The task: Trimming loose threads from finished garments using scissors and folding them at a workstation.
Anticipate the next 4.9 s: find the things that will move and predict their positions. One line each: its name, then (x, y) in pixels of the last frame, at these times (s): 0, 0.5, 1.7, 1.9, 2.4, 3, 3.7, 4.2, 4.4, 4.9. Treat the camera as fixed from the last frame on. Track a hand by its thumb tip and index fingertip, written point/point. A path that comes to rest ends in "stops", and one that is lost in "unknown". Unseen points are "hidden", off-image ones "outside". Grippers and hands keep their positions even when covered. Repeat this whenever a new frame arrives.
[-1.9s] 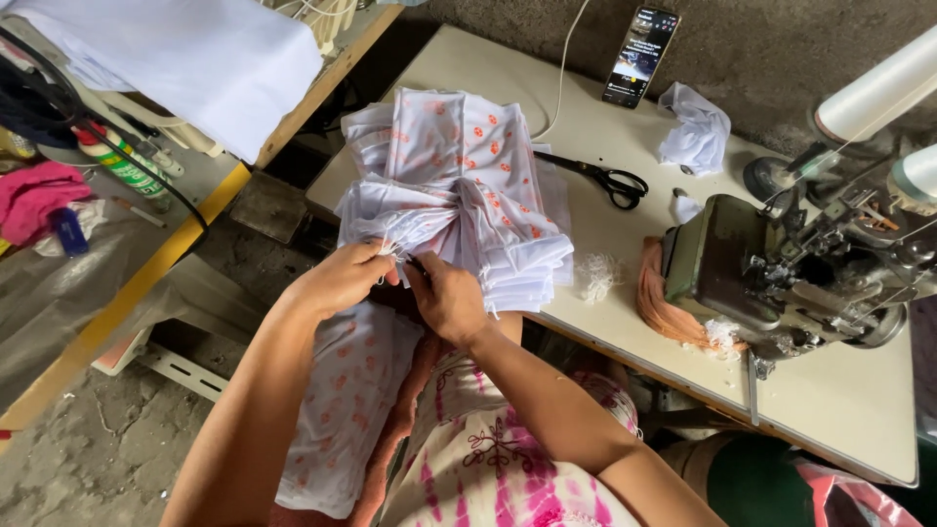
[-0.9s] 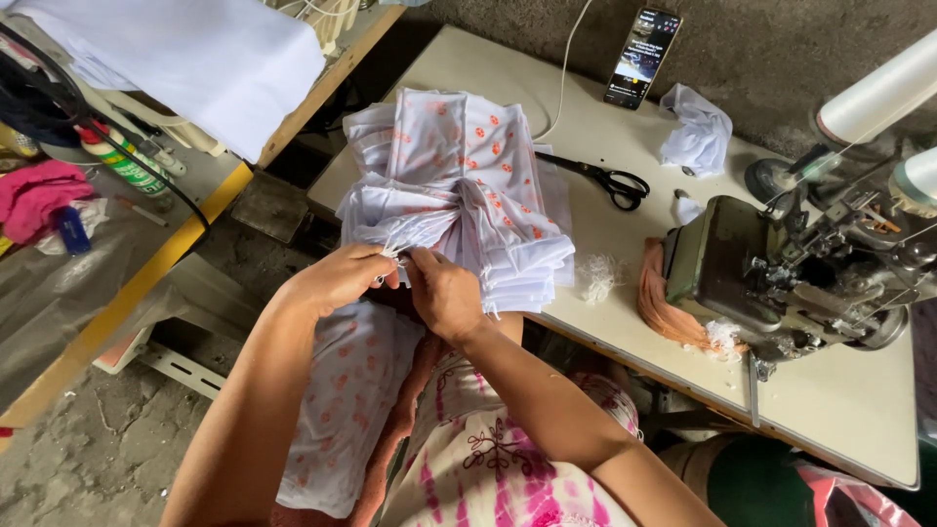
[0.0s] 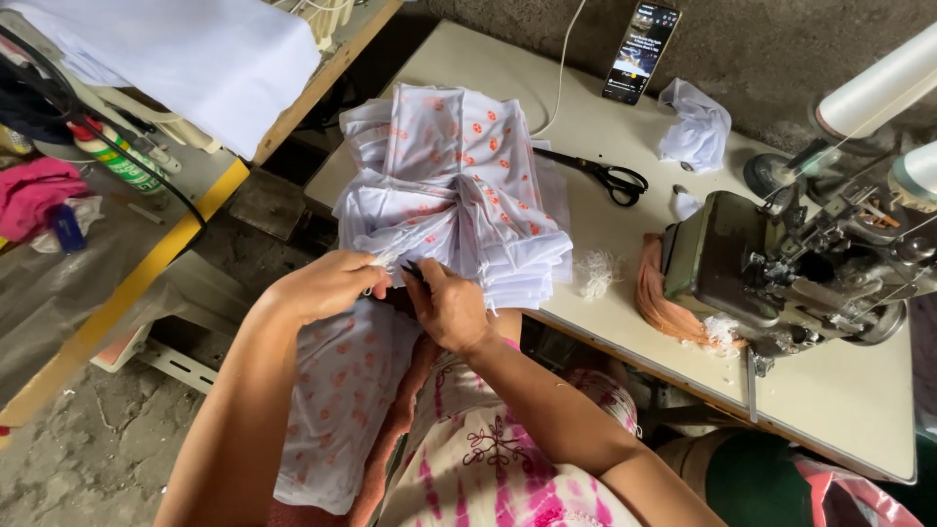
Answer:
small black thread snips: (413, 272) (408, 271) (424, 277) (425, 273) (429, 270) (425, 282) (515, 401) (533, 388) (541, 383) (502, 323)
left hand: (382, 272)/(377, 297) (386, 282)/(378, 307) (395, 305)/(388, 332) (396, 306)/(391, 334) (402, 305)/(402, 333) (410, 313)/(408, 335) (522, 332)/(502, 359) (594, 326)/(584, 288) (500, 329)/(489, 325) (472, 312)/(474, 315)
right hand: (406, 278)/(420, 274) (397, 276)/(407, 268) (416, 283)/(426, 277) (418, 277)/(428, 275) (420, 275)/(430, 274) (419, 286)/(425, 276) (503, 403)/(505, 395) (522, 403)/(531, 392) (527, 395)/(535, 385) (501, 335)/(510, 325)

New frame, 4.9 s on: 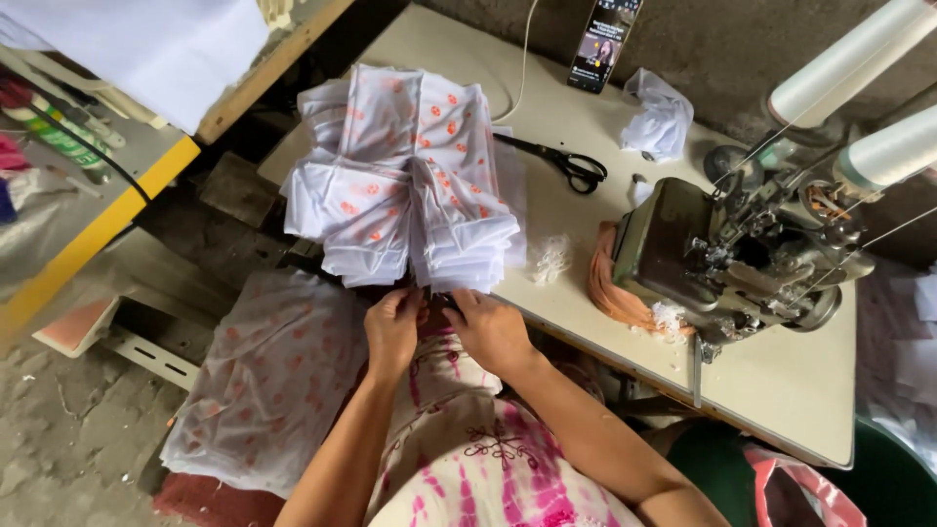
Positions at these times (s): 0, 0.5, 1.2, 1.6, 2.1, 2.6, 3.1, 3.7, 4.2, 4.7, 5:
small black thread snips: (447, 302) (427, 298) (468, 303) (449, 303) (455, 302) (438, 303) (437, 295) (430, 295) (448, 285) (441, 289) (457, 261)
left hand: (416, 290)/(420, 293) (422, 297)/(425, 297) (446, 295)/(442, 291) (442, 299)/(438, 299) (436, 299)/(431, 298) (436, 301)/(435, 302) (424, 285)/(422, 285) (427, 295)/(425, 294) (439, 282)/(438, 284) (432, 280)/(431, 283) (442, 249)/(436, 254)
right hand: (445, 313)/(455, 304) (440, 299)/(434, 291) (470, 316)/(479, 309) (457, 306)/(462, 304) (459, 307)/(466, 308) (448, 307)/(449, 303) (450, 306)/(453, 302) (448, 305)/(442, 296) (457, 295)/(467, 294) (454, 295)/(457, 293) (457, 273)/(470, 266)

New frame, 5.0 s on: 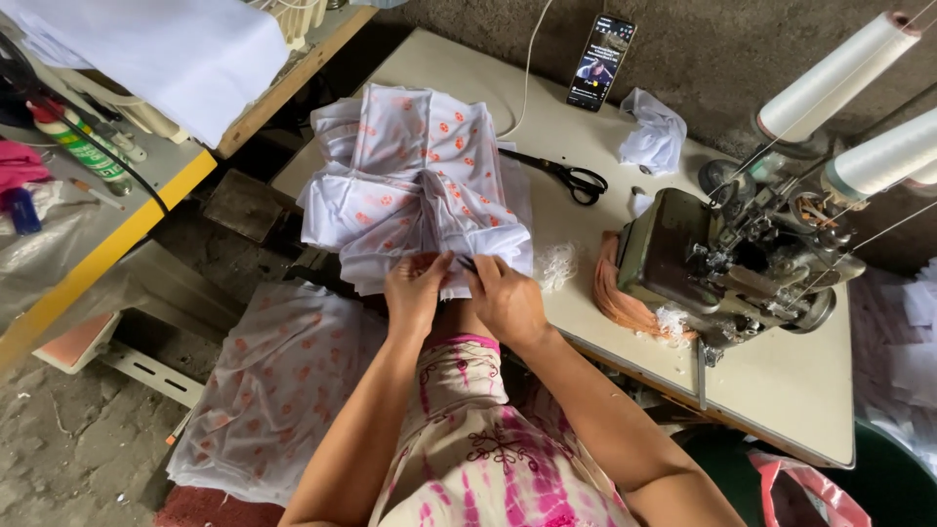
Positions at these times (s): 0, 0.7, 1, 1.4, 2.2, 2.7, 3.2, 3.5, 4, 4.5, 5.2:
small black thread snips: (467, 265) (452, 271) (445, 272) (446, 274) (440, 275) (486, 285) (452, 287) (449, 296) (495, 344) (536, 387) (477, 325)
left hand: (452, 254)/(446, 259) (449, 273)/(446, 276) (446, 271)/(444, 276) (444, 275)/(442, 277) (440, 281)/(440, 283) (449, 282)/(446, 283) (445, 286)/(444, 288) (444, 296)/(442, 299) (525, 313)/(519, 318) (548, 310)/(551, 288) (444, 293)/(441, 293)
right hand: (467, 277)/(479, 270) (461, 278)/(466, 276) (460, 272)/(462, 273) (461, 276)/(457, 275) (451, 279)/(455, 279) (473, 289)/(482, 281) (462, 290)/(466, 288) (466, 300)/(463, 294) (519, 400)/(523, 384) (527, 395)/(534, 374) (472, 335)/(470, 308)

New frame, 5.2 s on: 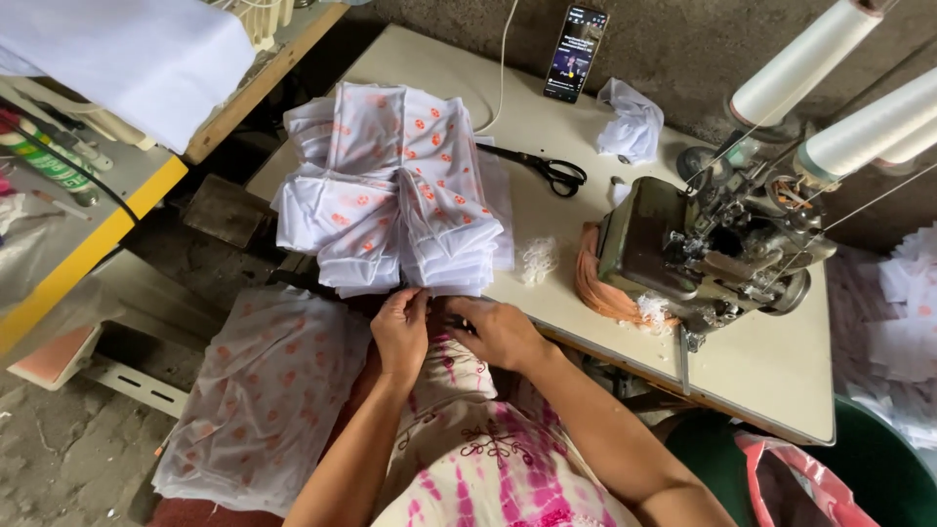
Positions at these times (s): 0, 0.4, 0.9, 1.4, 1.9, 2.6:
small black thread snips: (457, 321) (437, 297) (432, 296) (522, 376) (547, 235) (550, 234)
clump of white thread scraps: (537, 259) (537, 259) (537, 259) (544, 260) (558, 280) (584, 318)
left hand: (424, 290)/(421, 290) (422, 298)/(420, 295) (430, 307)/(427, 304) (546, 270)/(537, 258) (565, 290)/(552, 284) (620, 338)/(592, 351)
right hand: (453, 331)/(450, 304) (439, 307)/(444, 291) (445, 304)/(442, 299) (516, 382)/(523, 369) (555, 246)/(542, 230) (553, 327)/(542, 305)

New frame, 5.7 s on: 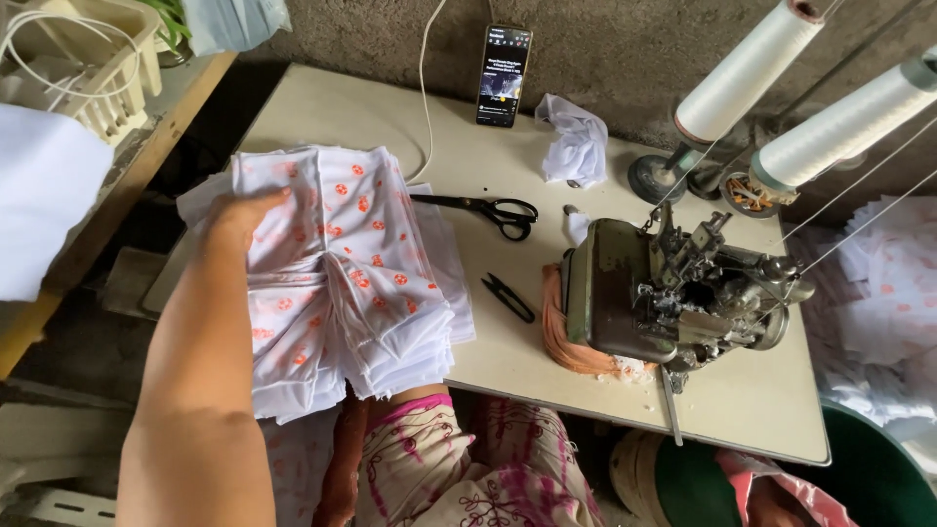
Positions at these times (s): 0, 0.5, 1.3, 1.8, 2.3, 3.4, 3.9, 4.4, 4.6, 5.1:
stack of white shorts with orange paw prints: (329, 271) (351, 275) (358, 272) (405, 397) outside outside outside outside (906, 291) (906, 291)
left hand: (298, 196)/(250, 210) (344, 225)/(321, 202) (324, 212)/(316, 187) (409, 374)/(429, 292) outside/(786, 461) (625, 309)/(622, 286) (622, 300)/(622, 282) (623, 301)/(623, 281) (624, 301)/(622, 283) (521, 345)/(511, 313)

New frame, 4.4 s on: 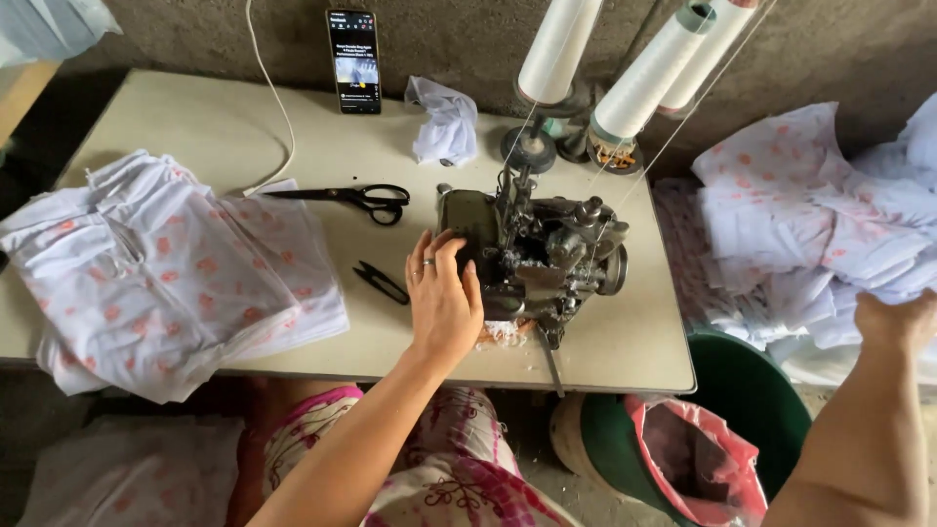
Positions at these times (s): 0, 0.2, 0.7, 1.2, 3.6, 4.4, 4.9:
stack of white shorts with orange paw prints: (827, 212) (726, 218) stops
plain white fabric pieces: outside outside outside outside outside outside (156, 368)
left hand: (469, 265)/(464, 245) (467, 264)/(462, 247) (379, 324)/(359, 293) (278, 309)/(275, 311) outside outside outside
right hand: (870, 290)/outside (857, 300)/(924, 302) (450, 369)/(453, 371) (344, 379)/(338, 371) (115, 391)/(163, 209) (159, 309)/(161, 284) (284, 200)/(280, 185)

